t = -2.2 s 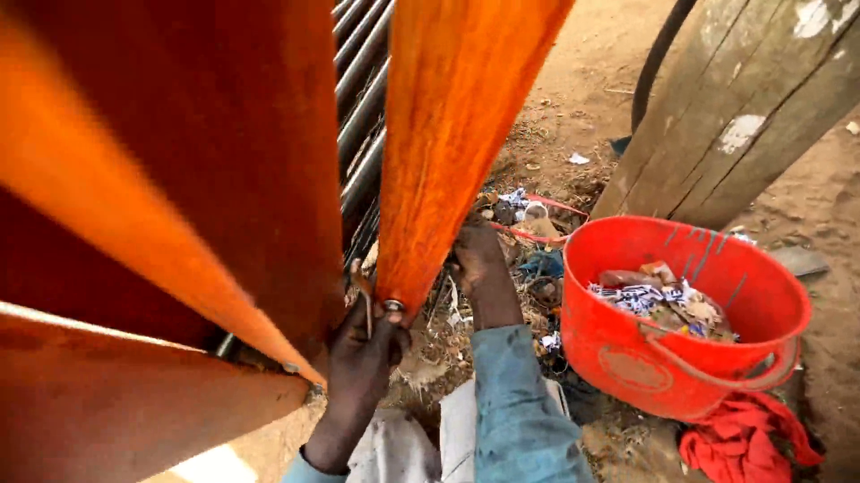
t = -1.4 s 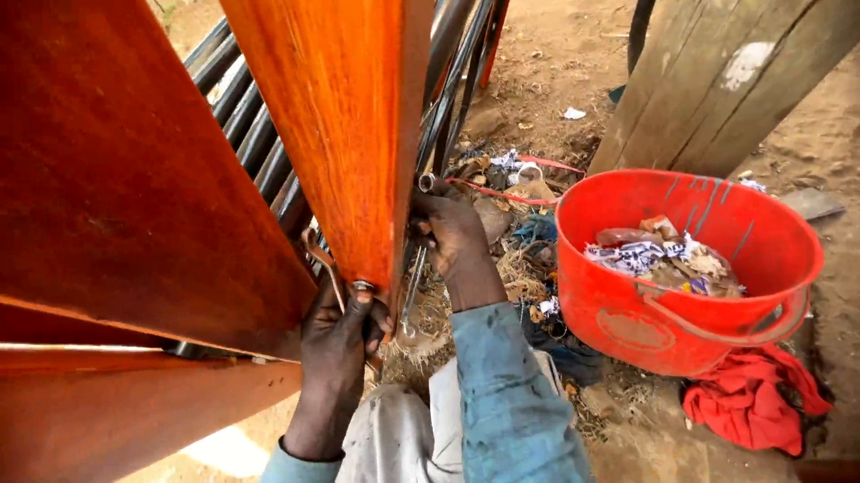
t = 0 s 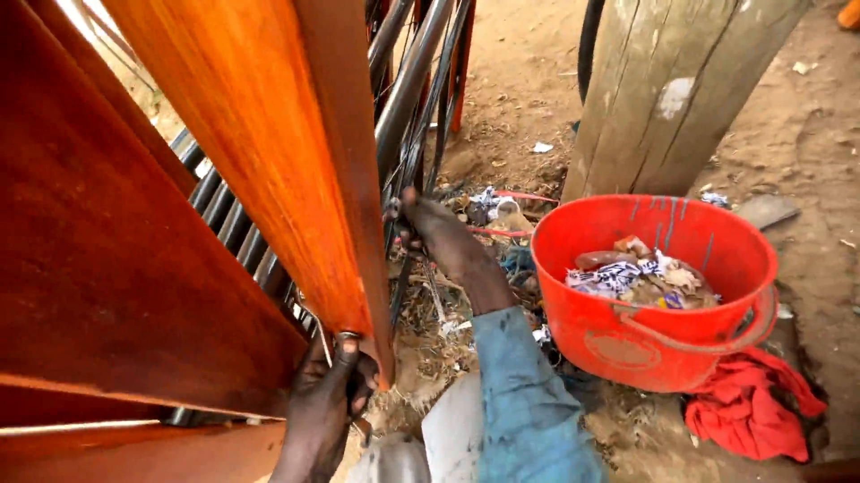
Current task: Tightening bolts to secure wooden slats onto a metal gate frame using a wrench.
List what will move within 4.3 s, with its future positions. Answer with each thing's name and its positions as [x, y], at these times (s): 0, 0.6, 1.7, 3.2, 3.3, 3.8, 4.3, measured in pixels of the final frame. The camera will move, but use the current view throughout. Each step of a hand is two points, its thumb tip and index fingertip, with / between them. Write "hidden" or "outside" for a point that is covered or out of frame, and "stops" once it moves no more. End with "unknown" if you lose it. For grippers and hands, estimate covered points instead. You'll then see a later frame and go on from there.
long silver ring wrench: [430, 278] hidden [437, 279] [406, 231] [409, 241] [446, 199] [542, 208]
right hand: [402, 201]/[392, 222] [378, 230]/[384, 252] [387, 228]/[382, 236] [409, 240]/[400, 230] [418, 251]/[407, 247] [457, 197]/[459, 184] [590, 166]/[618, 150]

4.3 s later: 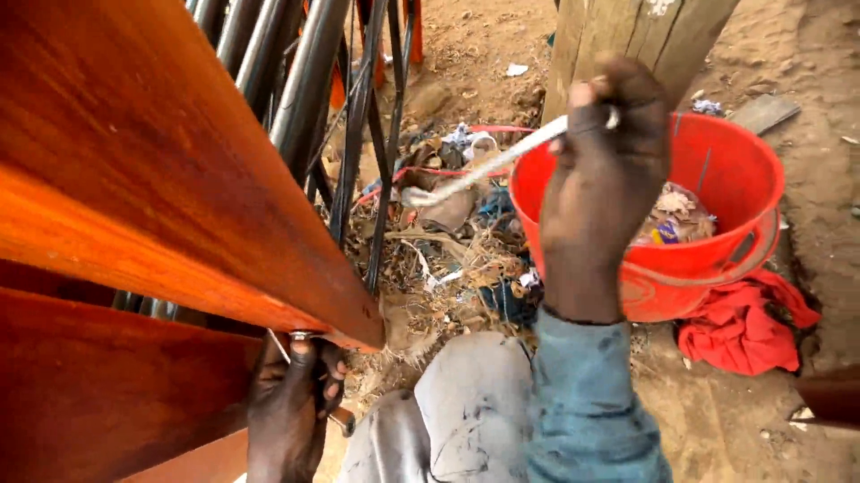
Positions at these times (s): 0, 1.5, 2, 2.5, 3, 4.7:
long silver ring wrench: [508, 156] [459, 312] [442, 344] [428, 373] [373, 469] [394, 447]
rusty offset ring wrench: [289, 361] [344, 362] [391, 397] [375, 461] outside outside
left hand: [303, 335]/[316, 329] [360, 348]/[353, 356] [401, 393]/[411, 393] [387, 468]/[396, 435] outside outside
right hand: [565, 93]/[600, 67] [514, 244]/[512, 228] [484, 258]/[478, 244] [449, 281]/[438, 273] [362, 278]/[366, 281] [320, 206]/[316, 197]

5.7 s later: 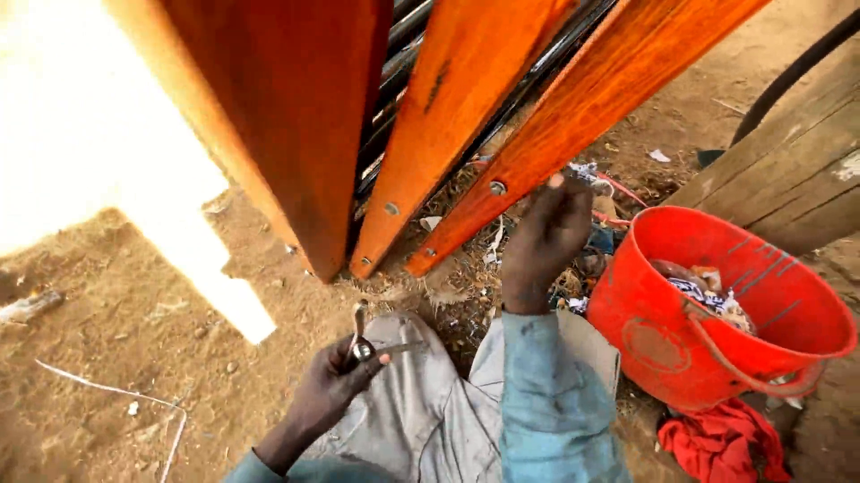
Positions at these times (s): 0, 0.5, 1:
long silver ring wrench: [395, 349] [359, 355] [329, 362]
rusty offset ring wrench: [356, 338] [316, 348] [284, 359]
left hand: [387, 359]/[365, 379] [346, 362]/[328, 380] [319, 367]/[302, 389]
right hand: [556, 181]/[542, 192] [397, 221]/[381, 208] [377, 245]/[380, 215]

